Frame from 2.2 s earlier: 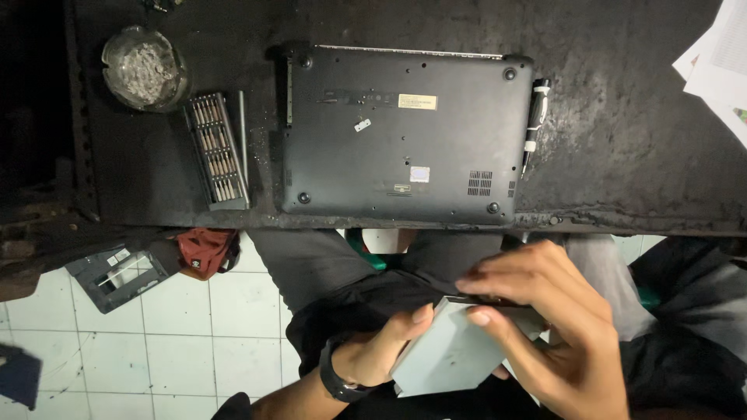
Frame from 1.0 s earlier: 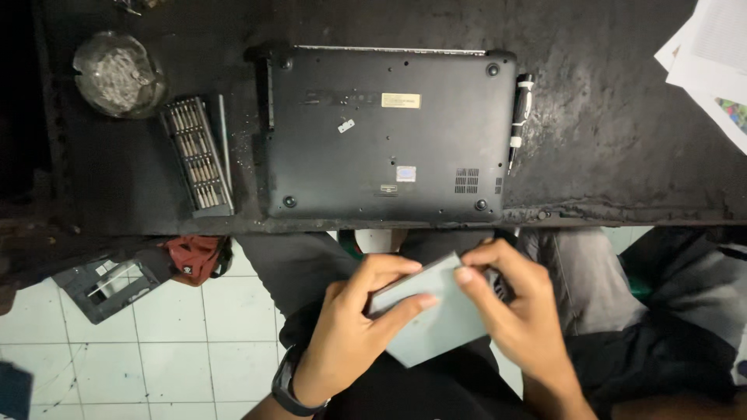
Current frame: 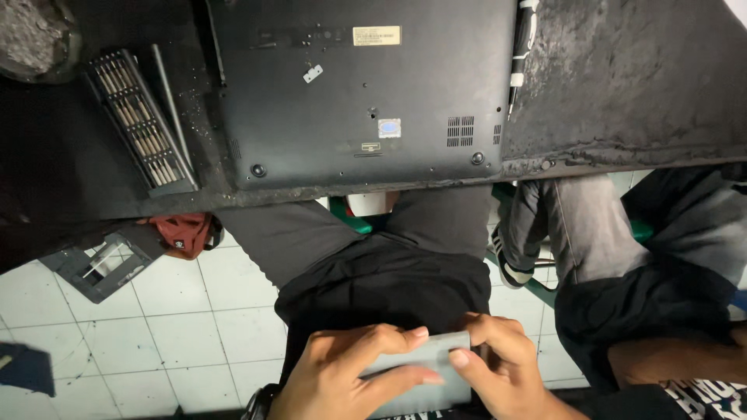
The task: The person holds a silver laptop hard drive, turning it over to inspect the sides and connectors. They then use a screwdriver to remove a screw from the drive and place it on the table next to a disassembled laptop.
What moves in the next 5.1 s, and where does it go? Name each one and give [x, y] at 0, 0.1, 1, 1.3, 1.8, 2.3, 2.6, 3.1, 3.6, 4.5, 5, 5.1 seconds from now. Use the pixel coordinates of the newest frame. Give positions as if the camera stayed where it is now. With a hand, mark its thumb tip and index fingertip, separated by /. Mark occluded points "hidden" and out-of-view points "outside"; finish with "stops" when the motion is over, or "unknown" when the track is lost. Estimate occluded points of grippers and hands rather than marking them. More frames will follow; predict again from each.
silver laptop optical drive: [418, 373] [421, 376] [426, 334] [423, 299] [428, 265] [411, 253] [415, 234] [408, 221] [420, 318] [410, 272] [392, 256] [391, 250]
left hand: [435, 382]/[415, 347] [429, 376]/[436, 364] [427, 332]/[407, 312] [410, 286]/[382, 290] [420, 277]/[410, 261] [393, 258]/[392, 246] [411, 268]/[396, 234] [361, 243]/[347, 192] [420, 325]/[385, 304] [396, 252]/[383, 239] [286, 267]/[412, 189] [288, 255]/[415, 185]
right hand: [454, 350]/[469, 360] [456, 353]/[483, 366] [498, 292]/[491, 285] [483, 268]/[461, 241] [495, 216]/[499, 256] [472, 243]/[481, 275] [480, 219]/[491, 256] [455, 245]/[454, 257] [543, 346]/[444, 309] [468, 250]/[472, 275] [424, 230]/[453, 171] [420, 222]/[446, 169]

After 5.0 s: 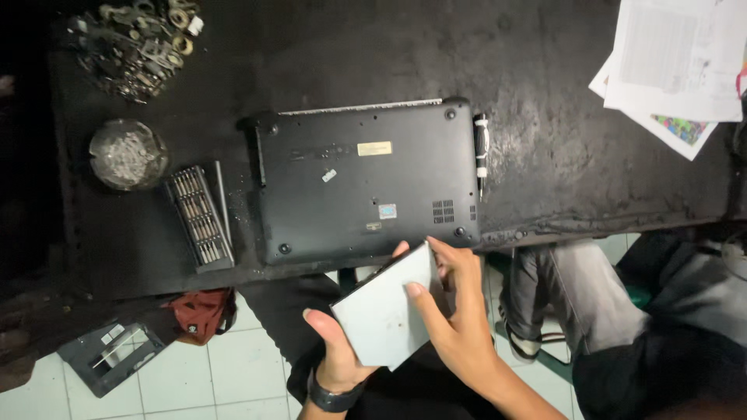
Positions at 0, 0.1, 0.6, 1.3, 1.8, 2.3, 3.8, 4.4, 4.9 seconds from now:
silver laptop optical drive: [389, 308] [388, 303] [395, 299] [401, 302] [407, 312] [410, 320] [412, 310] [413, 300] [442, 273]
left hand: [307, 316]/[402, 256] [310, 306]/[403, 252] [317, 268]/[397, 230] [330, 277]/[415, 260] [351, 278]/[425, 270] [345, 285]/[417, 268] [354, 274]/[421, 260] [343, 265]/[425, 258] [434, 318]/[419, 276]
right hand: [413, 287]/[431, 240] [410, 281]/[426, 240] [435, 260]/[445, 243] [436, 261]/[441, 234] [423, 293]/[429, 281] [429, 286]/[436, 278] [416, 276]/[426, 262] [416, 267]/[432, 245] [476, 245]/[481, 238]

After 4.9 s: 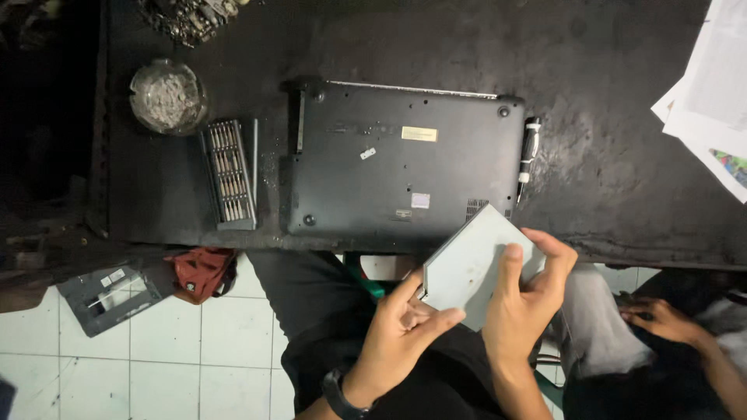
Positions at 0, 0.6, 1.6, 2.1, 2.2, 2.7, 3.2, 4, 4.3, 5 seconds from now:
silver laptop optical drive: [476, 267] [443, 287] [438, 297] [443, 333] [444, 336] [421, 322] [401, 335] [393, 295] [411, 279] [417, 307]
left hand: [460, 312]/[449, 266] [399, 276]/[399, 275] [417, 310]/[410, 302] [446, 342]/[454, 316] [449, 342]/[456, 316] [376, 311]/[443, 316] [381, 294]/[433, 320] [344, 299]/[400, 221] [415, 322]/[406, 212] [423, 378]/[411, 245]
right hand: [520, 245]/[524, 238] [488, 277]/[490, 292] [490, 290]/[509, 252] [477, 331]/[490, 313] [481, 333]/[490, 315] [434, 312]/[453, 276] [378, 339]/[404, 313] [390, 352]/[413, 257] [425, 324]/[418, 266] [440, 377]/[422, 315]

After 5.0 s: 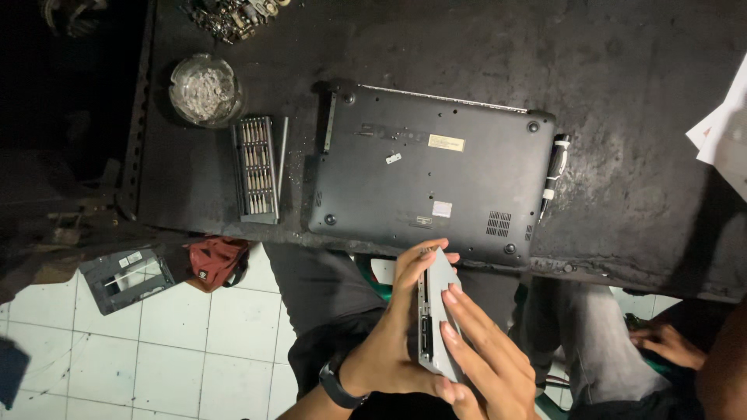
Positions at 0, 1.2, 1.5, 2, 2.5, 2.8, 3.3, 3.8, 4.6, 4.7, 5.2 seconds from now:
silver laptop optical drive: [439, 317] [465, 319] [471, 328] [468, 325] [439, 303] [445, 301] [425, 297] [416, 274] [419, 291] [420, 297] [436, 311]
left hand: [444, 388]/[437, 257] [439, 330]/[440, 311] [453, 333]/[458, 311] [440, 321]/[452, 303] [408, 284]/[431, 293] [434, 304]/[442, 275] [422, 352]/[436, 284] [390, 277]/[415, 208] [425, 392]/[387, 232] [432, 397]/[384, 232] [445, 399]/[396, 231]
right hand: [457, 389]/[441, 326] [502, 324]/[508, 286] [509, 329]/[500, 318] [513, 324]/[499, 307] [489, 299]/[491, 303] [506, 293]/[498, 291] [472, 303]/[476, 270] [433, 335]/[427, 297] [463, 350]/[449, 300] [473, 347]/[459, 310] [501, 367]/[494, 323]

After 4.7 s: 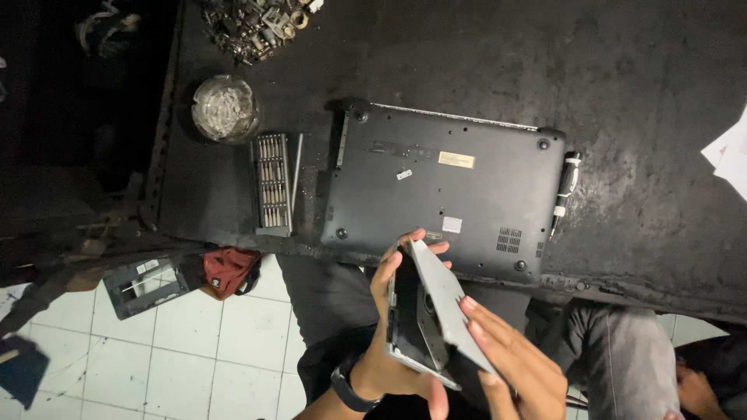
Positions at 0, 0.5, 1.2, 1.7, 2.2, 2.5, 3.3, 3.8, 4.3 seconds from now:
silver laptop optical drive: [430, 315] [445, 328] [450, 330] [412, 287] [446, 280] [471, 275] [483, 276] stops
left hand: [440, 415]/[395, 251] [453, 418]/[406, 249] outside/[416, 250] [416, 349]/[423, 283] [411, 319]/[396, 246] [425, 288]/[423, 246] [431, 291]/[440, 249] [434, 290]/[445, 252] [435, 289]/[441, 257]
right hand: [482, 366]/[468, 328] [511, 386]/[504, 341] [522, 363]/[518, 345] [455, 374]/[442, 325] [482, 299]/[480, 265] [511, 289]/[525, 254] [531, 284]/[544, 277] [530, 283]/[541, 274] [530, 284]/[547, 278]

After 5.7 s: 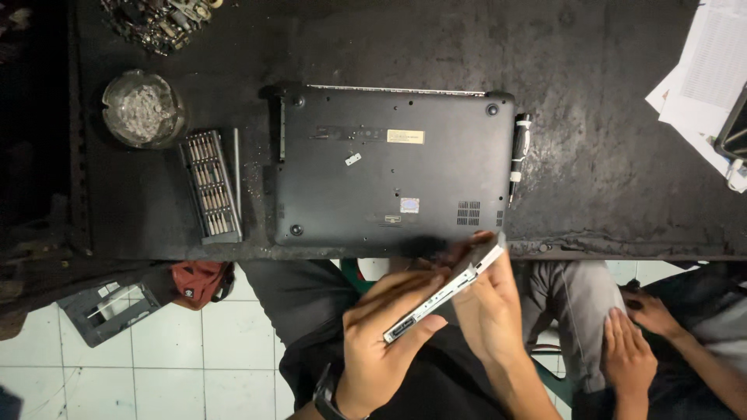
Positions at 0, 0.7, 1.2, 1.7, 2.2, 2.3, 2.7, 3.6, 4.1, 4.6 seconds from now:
silver laptop optical drive: [446, 292] [440, 299] [427, 304] [454, 324] [467, 328] [466, 329] [468, 329] [471, 335] [469, 334] [466, 331]
left hand: [442, 317]/[439, 282] [450, 312]/[444, 295] [442, 307]/[434, 288] [468, 343]/[461, 310] [484, 337]/[479, 313] [483, 336]/[478, 312] [475, 351]/[472, 310] [462, 335]/[465, 325] stops
right hand: [470, 268]/[469, 245] [456, 279]/[463, 255] [505, 286]/[511, 250] [498, 316]/[490, 305] [508, 326]/[500, 311] [509, 324]/[498, 312] [510, 329]/[504, 318] [500, 339]/[496, 325] [497, 338]/[493, 324] [492, 332]/[489, 316]

